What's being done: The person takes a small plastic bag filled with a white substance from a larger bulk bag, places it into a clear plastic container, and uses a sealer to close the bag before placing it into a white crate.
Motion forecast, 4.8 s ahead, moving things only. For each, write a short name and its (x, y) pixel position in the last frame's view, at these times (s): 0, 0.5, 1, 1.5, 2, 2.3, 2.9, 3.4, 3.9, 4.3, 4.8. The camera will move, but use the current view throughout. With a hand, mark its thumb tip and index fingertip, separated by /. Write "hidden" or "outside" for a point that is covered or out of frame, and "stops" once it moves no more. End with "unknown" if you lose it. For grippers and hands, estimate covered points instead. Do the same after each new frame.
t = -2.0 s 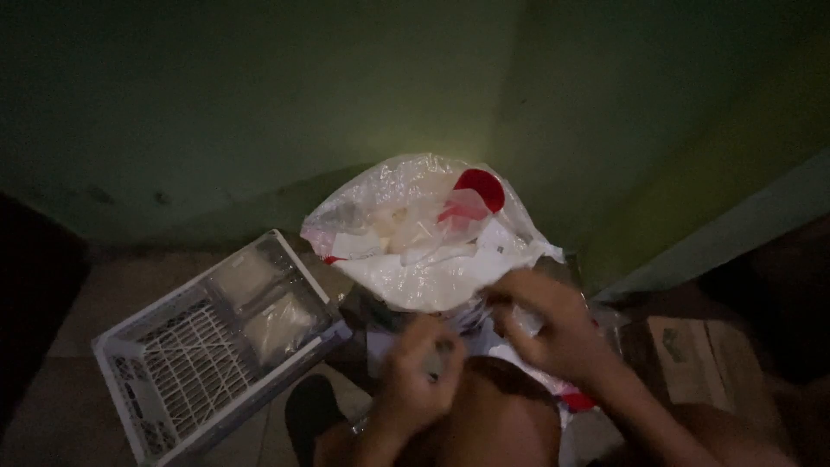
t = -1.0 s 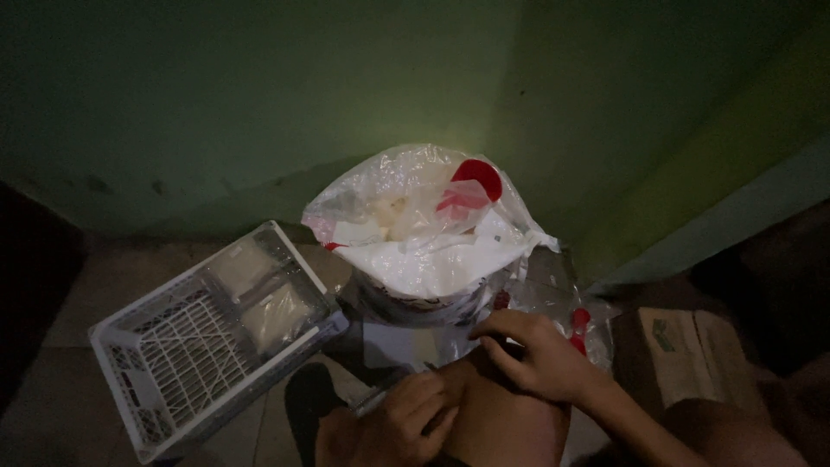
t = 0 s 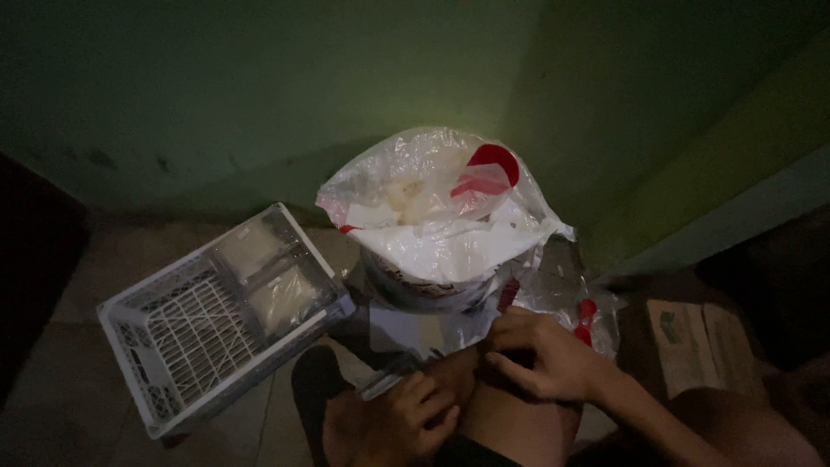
left hand: (458, 405)/(456, 405) (457, 400)/(447, 404) (450, 405)/(455, 382) (450, 384)/(430, 388) (445, 386)/(430, 385) (438, 388)/(428, 386) (438, 381)/(429, 378) (435, 388)/(427, 380) (452, 390)/(431, 382) (442, 388)/(428, 380) (429, 387)/(424, 377)
right hand: (485, 356)/(494, 367) (478, 379)/(486, 389) (480, 376)/(487, 379) (482, 371)/(488, 377) (482, 374)/(487, 378) (483, 379)/(482, 376) (479, 381)/(476, 362) (478, 382)/(476, 366) (474, 388)/(472, 372) (473, 385)/(475, 369) (475, 381)/(477, 366)

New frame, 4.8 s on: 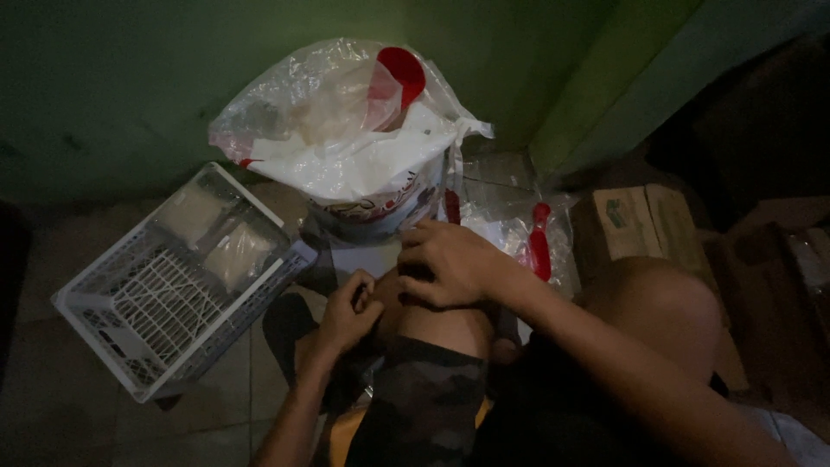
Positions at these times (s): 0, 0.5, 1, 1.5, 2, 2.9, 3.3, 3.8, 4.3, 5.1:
small clear plastic bag of white grains: (340, 112) (340, 112) (340, 112) (340, 112) (340, 109) (338, 117) (340, 104) (343, 102) (354, 100) (335, 86)
left hand: (376, 305)/(370, 297) (396, 304)/(376, 297) (360, 238)/(359, 238) (327, 125)/(322, 122) (290, 99)/(301, 122) (315, 96)/(310, 104) (313, 61)/(313, 65) (314, 48)/(302, 49) (312, 55)/(336, 56) (322, 34)/(305, 60)
right hand: (392, 284)/(401, 273) (395, 287)/(402, 275) (403, 218)/(393, 209) (427, 100)/(420, 96) (390, 97)/(385, 96) (365, 62)/(353, 56) (334, 61)/(353, 42) (367, 37)/(361, 36) (371, 28)/(365, 37) (334, 46)/(344, 55)

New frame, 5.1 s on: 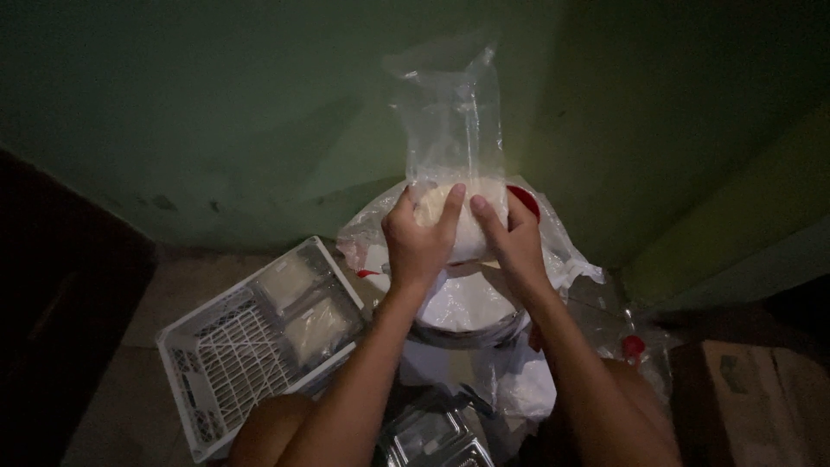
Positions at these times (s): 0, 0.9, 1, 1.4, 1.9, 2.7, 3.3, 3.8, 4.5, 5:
small clear plastic bag of white grains: (458, 218) (459, 221) (462, 221) (457, 220) (467, 196) (476, 205) (484, 198) (463, 211) (450, 197) (458, 216)
left hand: (466, 188)/(443, 203) (430, 176)/(447, 186) (430, 177)/(446, 189) (424, 174)/(440, 192) (417, 149)/(437, 174) (433, 168)/(409, 174) (507, 221)/(489, 154) (494, 226)/(473, 196) (445, 173)/(444, 172) (461, 189)/(450, 190)
right hand: (471, 195)/(473, 196) (489, 186)/(485, 205) (483, 188)/(481, 203) (485, 192)/(483, 206) (517, 194)/(476, 197) (522, 175)/(483, 176) (525, 175)/(482, 176) (509, 190)/(470, 205) (507, 193)/(469, 194) (493, 196)/(483, 199)

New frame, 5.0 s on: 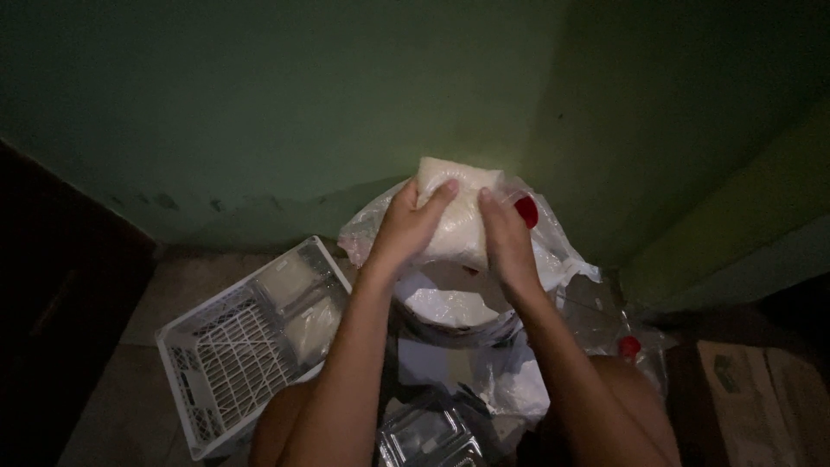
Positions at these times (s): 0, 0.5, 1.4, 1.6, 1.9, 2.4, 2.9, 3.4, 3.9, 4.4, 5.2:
small clear plastic bag of white grains: (456, 211) (456, 219) (468, 255) (477, 241) (464, 243) (464, 269) (451, 272) (453, 242) (451, 249) (446, 257) (446, 254)
left hand: (459, 185)/(448, 187) (460, 191)/(447, 195) (492, 258)/(473, 221) (473, 223)/(438, 199) (461, 243)/(432, 232) (464, 271)/(433, 249) (444, 262)/(417, 248) (440, 230)/(412, 220) (440, 244)/(419, 229) (436, 263)/(428, 242) (378, 371)/(371, 350)
right hand: (490, 193)/(481, 196) (489, 198)/(481, 225) (491, 209)/(486, 217) (517, 209)/(509, 217) (500, 234)/(489, 224) (471, 267)/(473, 262) (443, 258)/(459, 256) (455, 229)/(469, 232) (454, 242)/(474, 235) (453, 249)/(460, 231) (405, 386)/(393, 360)

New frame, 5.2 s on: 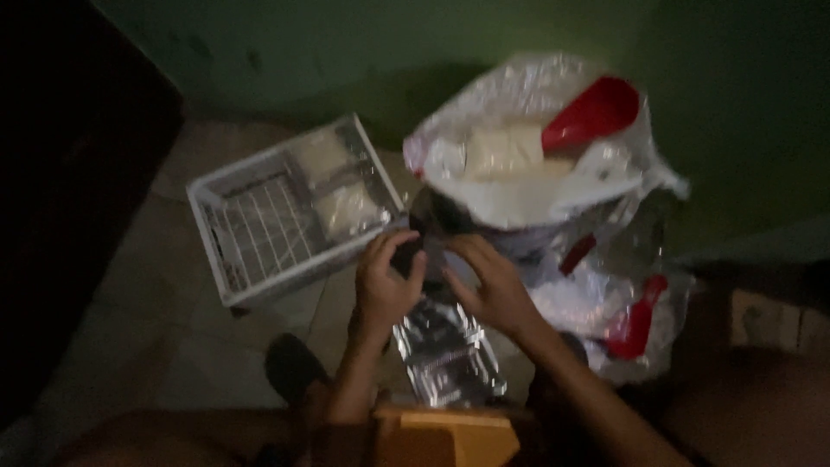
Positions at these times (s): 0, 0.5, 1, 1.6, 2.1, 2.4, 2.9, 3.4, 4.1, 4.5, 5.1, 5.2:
clear plastic clamshell container: (445, 353) (445, 353) (441, 347) (436, 345) (439, 348) (440, 347) (441, 345) (440, 344) (426, 335) (423, 324) (415, 308) (416, 306)
stack of clear plastic clamshell containers: (445, 355) (445, 355) (442, 349) (437, 347) (440, 351) (442, 350) (442, 347) (442, 346) (428, 337) (424, 326) (416, 310) (417, 308)
left hand: (421, 253)/(416, 232) (399, 298)/(393, 285) (399, 331)/(390, 320) (410, 328)/(398, 317) (409, 327)/(398, 313) (406, 323)/(393, 311) (398, 319)/(385, 309) (399, 323)/(384, 315) (407, 322)/(390, 311) (398, 317)/(381, 301) (403, 322)/(384, 300) (403, 322)/(384, 299)
right hand: (446, 272)/(439, 245) (444, 291)/(444, 271) (444, 331)/(459, 294) (452, 321)/(471, 293) (440, 319)/(464, 291) (444, 318)/(466, 288) (438, 313)/(462, 285) (437, 307)/(451, 295) (424, 296)/(443, 291) (418, 294)/(441, 276) (417, 287)/(441, 268) (415, 292)/(444, 307)

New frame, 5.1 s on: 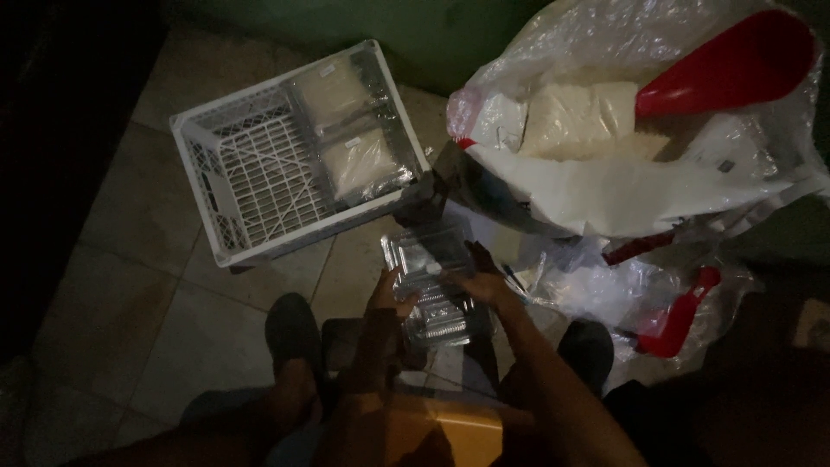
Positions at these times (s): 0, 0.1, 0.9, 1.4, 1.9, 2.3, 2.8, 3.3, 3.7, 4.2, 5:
clear plastic clamshell container: (434, 284) (435, 282) (428, 274) (432, 271) (432, 266) (428, 271) (429, 270) (428, 278) (420, 278) (396, 284) (400, 319)
stack of clear plastic clamshell containers: (436, 287) (436, 284) (429, 276) (434, 273) (433, 268) (429, 273) (430, 274) (431, 284) (435, 295) (448, 326) (448, 326)
left hand: (419, 297)/(400, 270) (420, 298)/(400, 270) (419, 291)/(398, 263) (401, 277)/(378, 258) (398, 280)/(382, 261) (392, 271)/(387, 257) (377, 259)/(382, 267) (383, 265)/(375, 249) (368, 261)/(369, 249) (333, 251)/(335, 233) (296, 240)/(310, 191)
right hand: (441, 267)/(468, 244) (438, 271)/(467, 285) (435, 270)/(460, 238) (454, 264)/(478, 238) (456, 251)/(473, 235) (467, 249)/(471, 242) (469, 253)/(462, 236) (461, 262)/(460, 240) (465, 251)/(465, 235) (463, 238)/(457, 237) (537, 241)/(513, 213)

